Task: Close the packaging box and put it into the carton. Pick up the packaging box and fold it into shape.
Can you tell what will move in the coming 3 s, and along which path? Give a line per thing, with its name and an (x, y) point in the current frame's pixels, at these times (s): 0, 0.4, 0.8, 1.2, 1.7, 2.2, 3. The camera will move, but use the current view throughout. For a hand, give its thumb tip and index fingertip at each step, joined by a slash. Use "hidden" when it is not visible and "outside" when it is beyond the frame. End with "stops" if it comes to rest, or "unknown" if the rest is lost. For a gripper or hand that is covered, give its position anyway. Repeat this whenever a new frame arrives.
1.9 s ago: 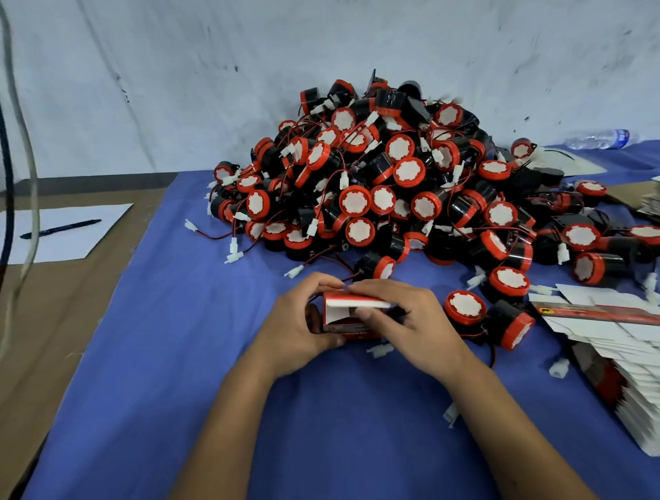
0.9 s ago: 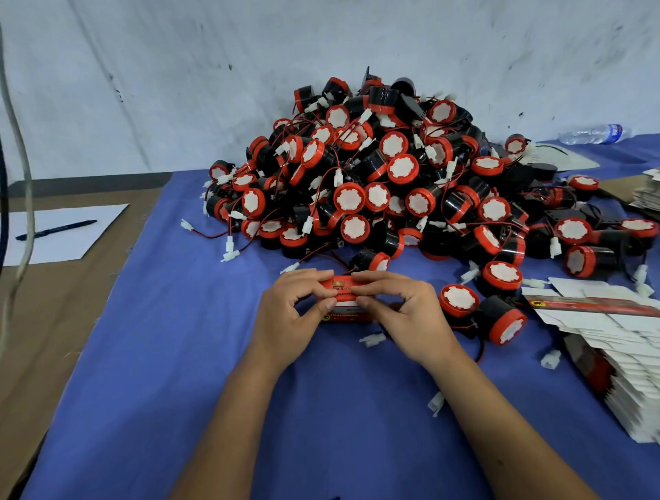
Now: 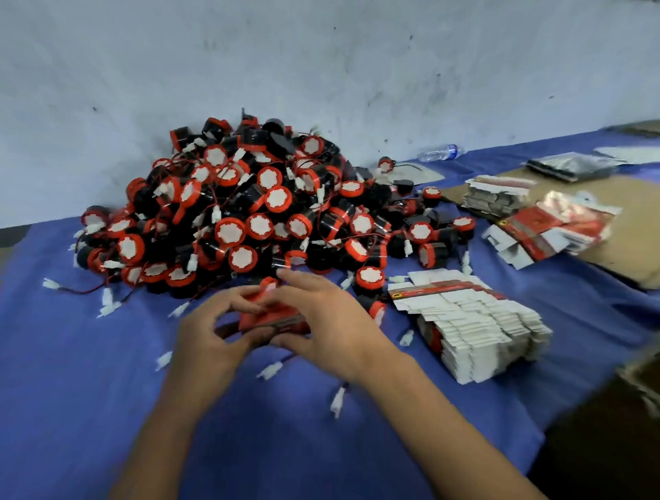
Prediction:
small red packaging box: (270, 318) outside hidden hidden hidden hidden hidden
small red packaging box: (431, 288) (431, 288) (431, 288) (431, 288) (431, 288) (435, 283) (242, 326)
left hand: (274, 331)/(265, 310) outside outside outside (340, 287)/(345, 281) (412, 278)/(423, 275) (230, 307)/(231, 280)
right hand: (274, 336)/(262, 294) outside outside outside (398, 280)/(396, 280) (438, 295)/(452, 283) (243, 380)/(240, 290)

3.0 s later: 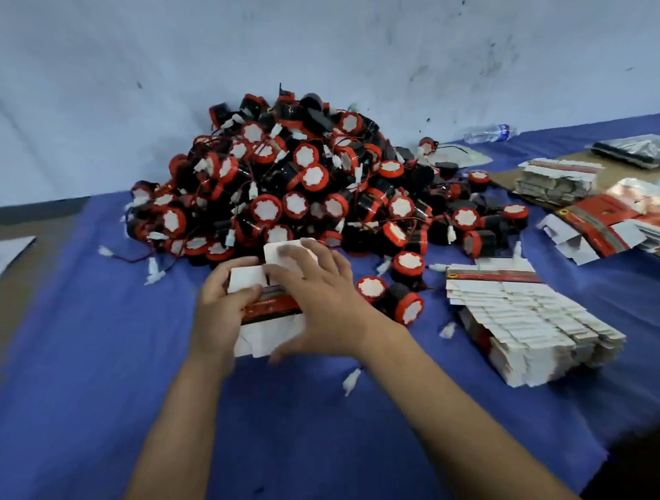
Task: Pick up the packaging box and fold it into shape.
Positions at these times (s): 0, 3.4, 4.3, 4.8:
small red packaging box: (268, 304) (251, 280) hidden hidden
right hand: (267, 358)/(267, 268) (253, 286)/(253, 274) unknown

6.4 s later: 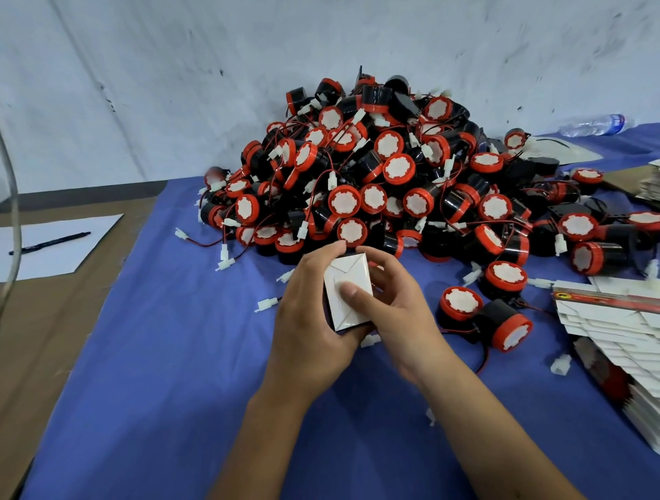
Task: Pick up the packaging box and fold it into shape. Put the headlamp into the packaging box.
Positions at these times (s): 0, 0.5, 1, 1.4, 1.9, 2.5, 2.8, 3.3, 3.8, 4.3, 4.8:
small red packaging box: (349, 292) (361, 299) (365, 297) (354, 293) (327, 286) (318, 296) (310, 294) (329, 325) (337, 308) (336, 300) (329, 284)
red and black headlamp with wire: hidden hidden hidden hidden (398, 276) (369, 292) (380, 294) (318, 292) (338, 292) (328, 305) (338, 304)
left hand: (370, 316)/(341, 244) (371, 323)/(362, 255) (381, 318)/(357, 249) (367, 323)/(348, 257) (304, 287)/(313, 296) (289, 294)/(291, 284) (294, 294)/(289, 285) (339, 321)/(337, 291) (325, 323)/(337, 293) (331, 292)/(325, 287) (335, 299)/(337, 294)
right hand: (343, 285)/(351, 252) (353, 289)/(359, 264) (359, 294)/(362, 274) (345, 302)/(352, 277) (330, 331)/(323, 329) (365, 307)/(362, 261) (378, 315)/(367, 265) (285, 314)/(313, 261) (324, 306)/(345, 278) (355, 303)/(365, 275) (344, 300)/(336, 310)

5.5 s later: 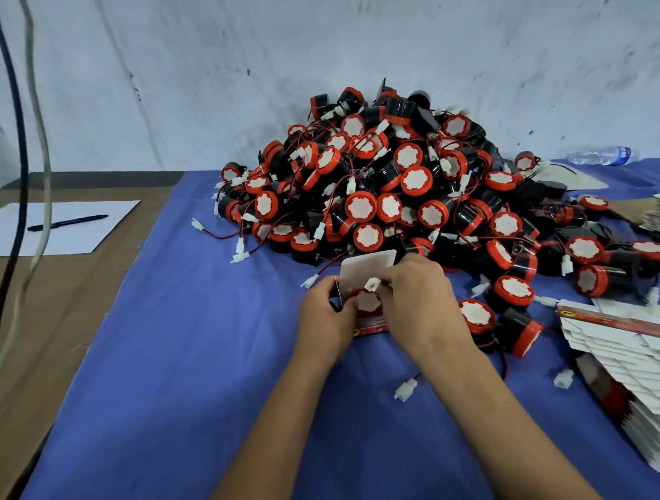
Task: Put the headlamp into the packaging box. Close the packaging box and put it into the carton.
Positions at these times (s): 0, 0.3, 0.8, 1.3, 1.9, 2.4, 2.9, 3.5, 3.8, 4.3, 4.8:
small red packaging box: (366, 299) (356, 288) (357, 286) (357, 284) (360, 293) (366, 290) (367, 308) (363, 316) (362, 316) (359, 315) (357, 311)
left hand: (355, 294)/(358, 282) (359, 293)/(358, 287) (363, 292)/(362, 284) (354, 301)/(361, 292) (356, 306)/(366, 289) (364, 322)/(366, 283) (341, 293)/(359, 279) (338, 308)/(350, 299) (357, 335)/(359, 300) (356, 340)/(357, 277) (351, 321)/(346, 294)
right hand: (390, 284)/(381, 287) (386, 281)/(378, 286) (384, 284)/(379, 288) (348, 288)/(357, 300) (353, 291)/(346, 295) (354, 308)/(355, 328) (369, 292)/(369, 277) (366, 333)/(360, 302) (364, 328)/(362, 306) (360, 310)/(347, 287) (369, 313)/(351, 294)

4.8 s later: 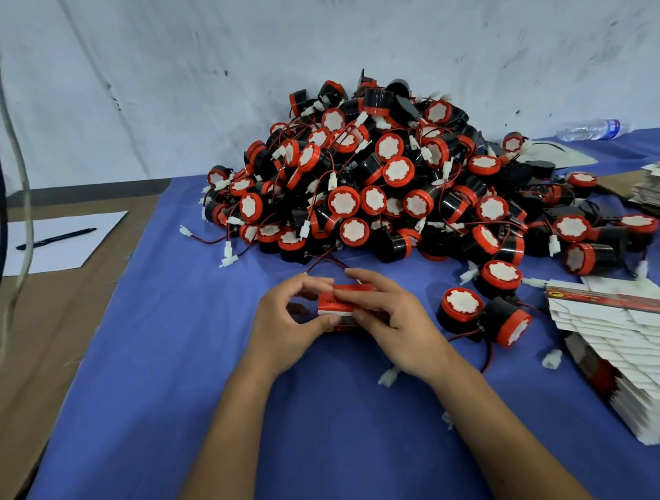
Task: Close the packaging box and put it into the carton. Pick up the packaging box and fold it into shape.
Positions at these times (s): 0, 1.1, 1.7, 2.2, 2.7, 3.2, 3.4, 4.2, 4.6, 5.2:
small red packaging box: (343, 307) (352, 301) (349, 300) outside outside hidden hidden hidden hidden hidden
small red packaging box: (604, 297) (604, 297) (604, 297) (604, 297) (604, 297) (604, 297) (604, 297) (567, 301) (578, 300) (345, 266)
left hand: (339, 317)/(331, 290) (324, 312)/(329, 296) (343, 325)/(340, 301) outside outside outside (658, 295)/outside (575, 252)/(555, 281) (560, 229)/(564, 251) (355, 290)/(329, 263)
right hand: (356, 308)/(337, 290) (340, 312)/(333, 291) (367, 321)/(339, 300) outside outside outside outside (591, 305)/(645, 316) (649, 294)/(659, 307) (366, 278)/(362, 281)

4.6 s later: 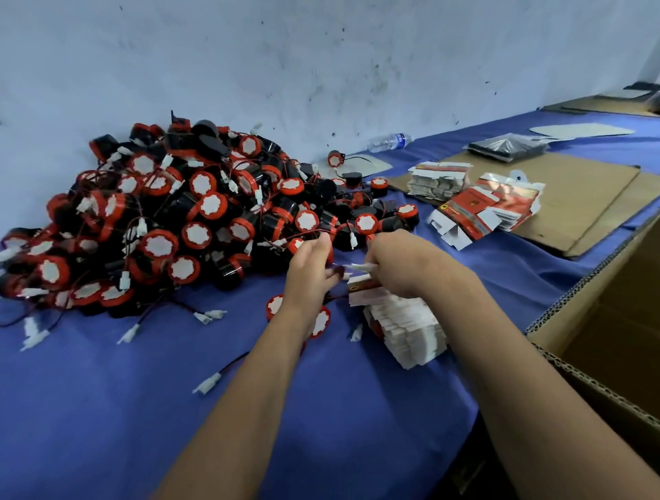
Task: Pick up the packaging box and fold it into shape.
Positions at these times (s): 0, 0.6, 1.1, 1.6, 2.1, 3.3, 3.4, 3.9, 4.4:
small red packaging box: (361, 280) (163, 309) (154, 326) (141, 321) (132, 334) (114, 357) (102, 360) (138, 331) (121, 333)
left hand: (324, 234)/(332, 249) (172, 330)/(143, 310) (152, 342)/(118, 313) (149, 354)/(84, 303) (106, 374)/(110, 301) (93, 337)/(91, 303) (84, 333)/(95, 304) (117, 326)/(113, 292) (77, 321)/(98, 298)
right hand: (384, 266)/(386, 274) (180, 315)/(179, 318) (177, 330)/(175, 330) (155, 342)/(167, 340) (165, 351)/(141, 300) (131, 378)/(105, 331) (118, 383)/(103, 329) (126, 364)/(129, 336) (120, 380)/(114, 320)

